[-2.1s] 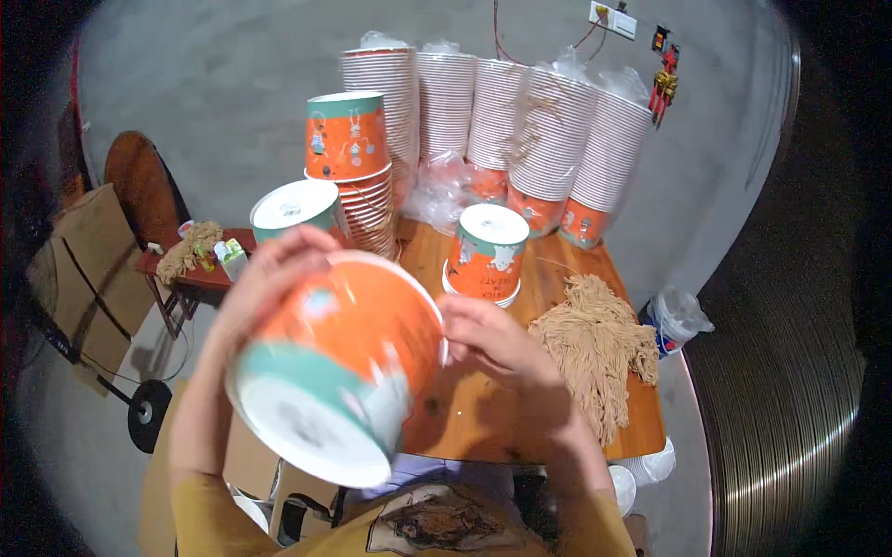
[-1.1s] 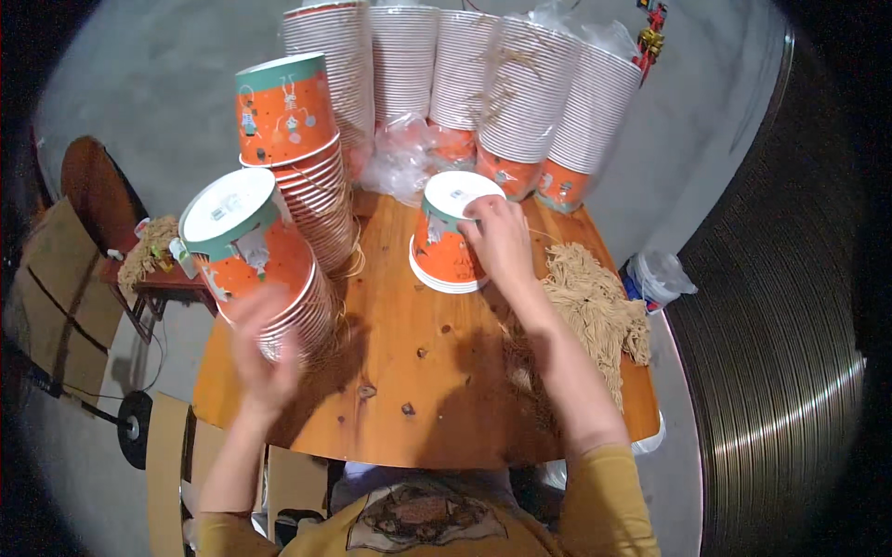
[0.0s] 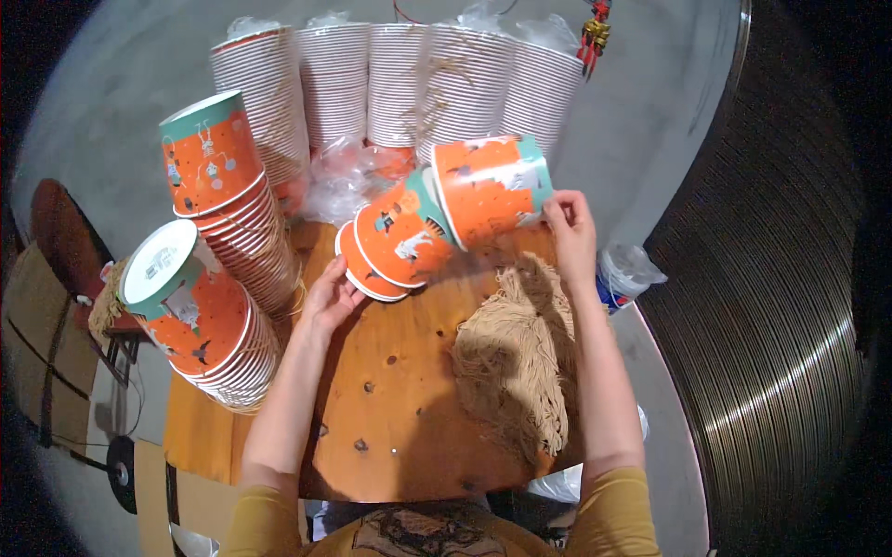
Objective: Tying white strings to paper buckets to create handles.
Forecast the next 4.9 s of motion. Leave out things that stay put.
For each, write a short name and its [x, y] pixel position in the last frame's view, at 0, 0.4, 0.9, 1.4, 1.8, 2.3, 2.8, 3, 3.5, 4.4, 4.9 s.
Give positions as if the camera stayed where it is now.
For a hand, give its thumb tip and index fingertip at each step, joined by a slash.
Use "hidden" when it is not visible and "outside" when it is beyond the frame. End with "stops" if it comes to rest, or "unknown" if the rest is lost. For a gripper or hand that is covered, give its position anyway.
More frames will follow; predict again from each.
orange paper bucket with green band: [491, 189] [528, 210] [421, 315] [386, 347] [388, 342] [388, 342] [388, 342] [388, 342] [388, 342] [392, 339] [385, 334]
short stack of orange paper buckets: [394, 240] [371, 225] stops
piece of pale string: hidden hidden hidden hidden hidden [448, 421] [404, 447] [420, 429] [427, 410] [442, 388] [430, 360]
left hand: [342, 256]/[350, 251] [328, 264]/[334, 261] [377, 332]/[381, 310] [366, 401]/[382, 380] [409, 431]/[422, 415] [431, 426]/[437, 435] [395, 446]/[388, 442] [390, 427]/[383, 423] [421, 420]/[415, 413] [410, 388]/[410, 369] [405, 379]/[418, 350]
right hand: [549, 202]/[549, 201] [572, 243]/[571, 244] [480, 361]/[473, 359] [493, 366]/[500, 366] [488, 381]/[498, 385] [424, 456]/[433, 448] [418, 452]/[417, 439] [444, 433]/[445, 424] [433, 414]/[429, 414] [445, 391]/[448, 397] [428, 366]/[436, 365]

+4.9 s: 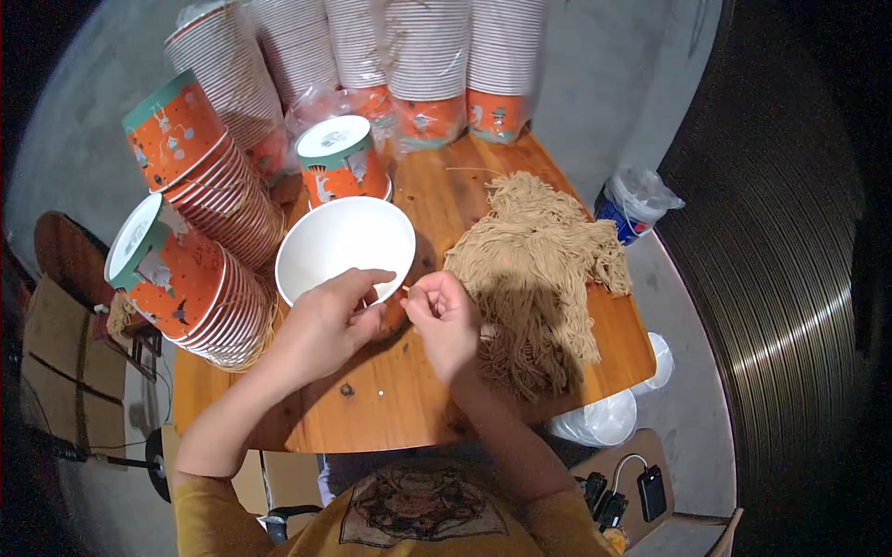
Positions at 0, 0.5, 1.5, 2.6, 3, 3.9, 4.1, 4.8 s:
piece of pale string: [406, 290] [400, 290] [392, 258] [410, 285] [422, 295] [420, 314] [421, 305] [426, 302]
left hand: [374, 312]/[386, 278] [378, 308]/[385, 273] [377, 261]/[379, 252] [404, 295]/[412, 300] [400, 302]/[404, 308] [411, 307]/[417, 310] [414, 304]/[421, 307] [413, 309]/[416, 297]
right hand: [406, 297]/[412, 295] [401, 294]/[406, 293] [395, 275]/[397, 276] [395, 261]/[383, 266] [449, 297]/[438, 290] [430, 314]/[436, 309] [428, 313]/[434, 312] [430, 302]/[434, 311]

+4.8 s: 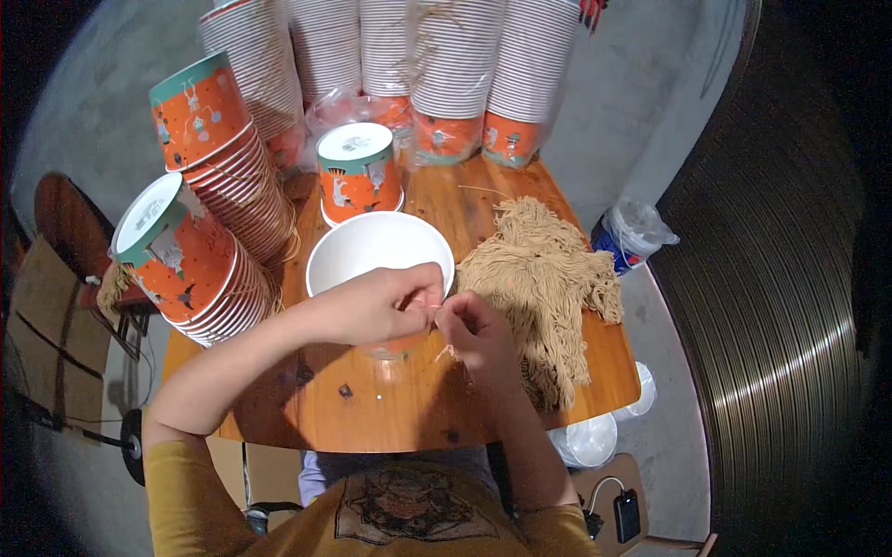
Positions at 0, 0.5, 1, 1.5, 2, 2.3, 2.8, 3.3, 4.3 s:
piece of pale string: [438, 313] [434, 311] [429, 312] [442, 307] [439, 315] [441, 318] [432, 319] [424, 313] [419, 314]
left hand: [425, 318]/[429, 308] [438, 327]/[431, 311] [432, 310]/[432, 306] [424, 315]/[424, 309] [422, 317]/[428, 308] [422, 319]/[426, 306] [422, 326]/[426, 304] [415, 318]/[422, 302] [409, 317]/[404, 310]
right hand: [441, 313]/[442, 322] [445, 307]/[445, 315] [425, 328]/[433, 328] [469, 311]/[467, 296] [445, 316]/[451, 314] [428, 329]/[436, 320] [429, 325]/[438, 323] [435, 320]/[439, 317] [425, 324]/[430, 327]

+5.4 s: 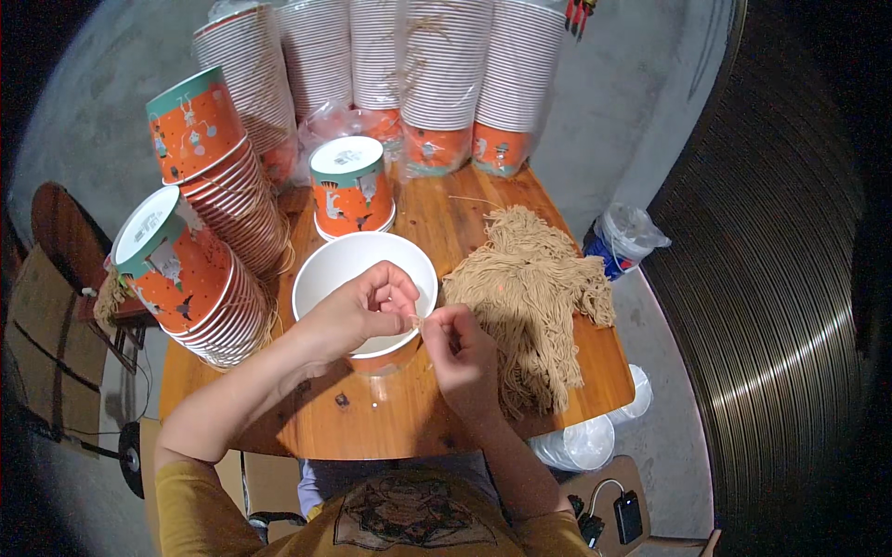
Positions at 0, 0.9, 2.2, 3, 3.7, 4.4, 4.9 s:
orange paper bucket with green band: [365, 298] [365, 298] [365, 298] [365, 298] [365, 298] [363, 293] [386, 316]
piece of pale string: [418, 323] [427, 325] [426, 320] [428, 324] [419, 329] [411, 336] [407, 346]
left hand: [413, 325]/[410, 298] [415, 325]/[415, 301] [409, 321]/[412, 312] [407, 322]/[408, 319] [407, 321]/[406, 320] [396, 315]/[396, 311] [346, 377]/[355, 360]
right hand: [429, 325]/[435, 327] [430, 329]/[434, 318] [434, 327]/[440, 326] [443, 328]/[447, 324] [428, 330]/[436, 328] [417, 354]/[424, 345] [428, 334]/[434, 329]

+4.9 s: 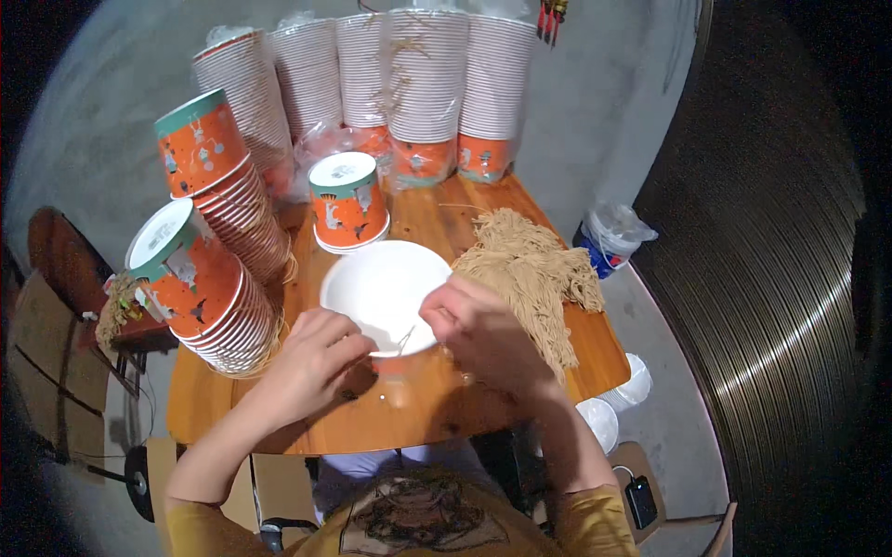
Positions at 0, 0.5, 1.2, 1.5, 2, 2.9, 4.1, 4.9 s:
orange paper bucket with green band: [389, 305] [391, 321] [391, 313] [387, 308] [360, 319] [367, 310] [364, 320] [369, 319]
piece of pale string: [410, 333] [368, 323] [372, 311] [386, 308] [421, 280] [423, 275] [356, 317] [374, 318]
left hand: [354, 368]/[362, 350] [362, 336]/[352, 334] [354, 375]/[356, 355] [331, 365]/[342, 347] [304, 305]/[311, 296] [418, 370]/[421, 372] [329, 277]/[334, 269] [327, 278]/[336, 272]
right hand: [428, 319]/[434, 315] [381, 312]/[383, 308] [392, 288]/[400, 286] [416, 277]/[409, 274] [515, 275]/[500, 268] [474, 293]/[465, 282] [350, 283]/[362, 292] [345, 296]/[355, 303]

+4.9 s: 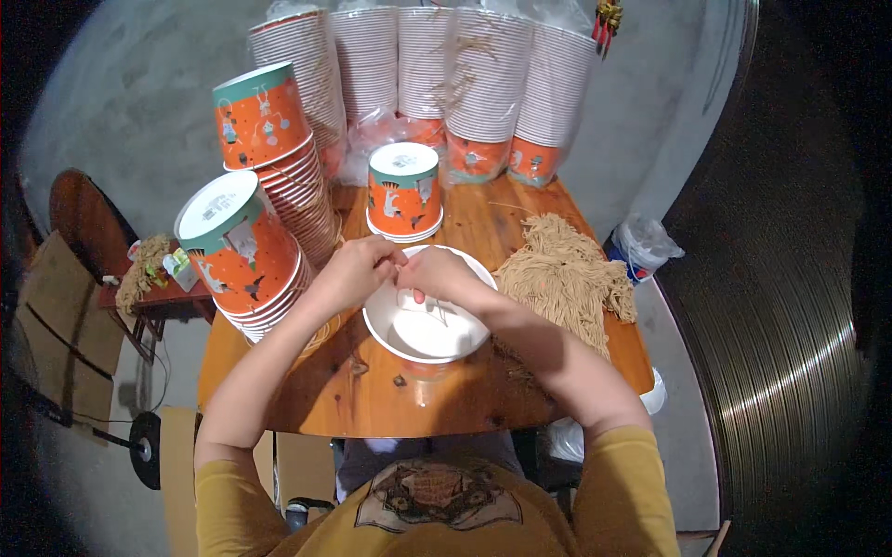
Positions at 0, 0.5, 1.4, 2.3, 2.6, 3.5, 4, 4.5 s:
orange paper bucket with green band: [429, 309] [430, 310] [421, 292] [413, 294] [412, 291] [421, 300] stops
piece of pale string: [429, 308] [434, 312] [491, 274] [474, 306] [474, 297] [438, 238] [441, 273] [454, 271]
left hand: [390, 265]/[399, 260] [398, 270]/[401, 260] [416, 268]/[422, 241] [464, 388]/[458, 380] [427, 333]/[432, 314] [379, 293]/[404, 272] [376, 284]/[397, 269] [403, 280]/[420, 270]
right hand: [404, 284]/[412, 292] [406, 286]/[410, 294] [585, 318]/[586, 289] [473, 384]/[472, 385] [483, 355]/[483, 355] [465, 309]/[461, 303] [462, 297]/[463, 295] [473, 292]/[472, 294]

